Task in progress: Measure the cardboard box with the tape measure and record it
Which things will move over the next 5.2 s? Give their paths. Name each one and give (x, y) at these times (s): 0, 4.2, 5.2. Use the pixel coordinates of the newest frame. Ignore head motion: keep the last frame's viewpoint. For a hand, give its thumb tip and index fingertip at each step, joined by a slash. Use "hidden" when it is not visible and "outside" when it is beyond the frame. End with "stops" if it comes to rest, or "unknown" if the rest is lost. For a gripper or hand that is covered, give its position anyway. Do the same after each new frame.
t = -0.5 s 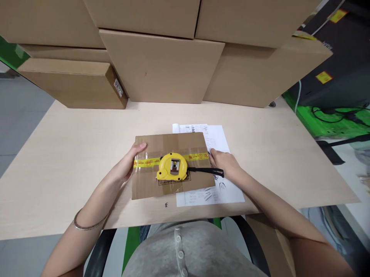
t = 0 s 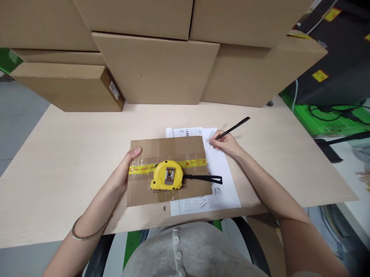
yellow tape measure: (168, 175) (168, 175) (147, 161)
black pen: (231, 129) (189, 133) (189, 133)
left hand: (142, 147)/(150, 151) (129, 141)/(139, 134) (129, 160)/(142, 150)
right hand: (208, 140)/(214, 141) (204, 138)/(209, 145) (149, 171)/(140, 154)

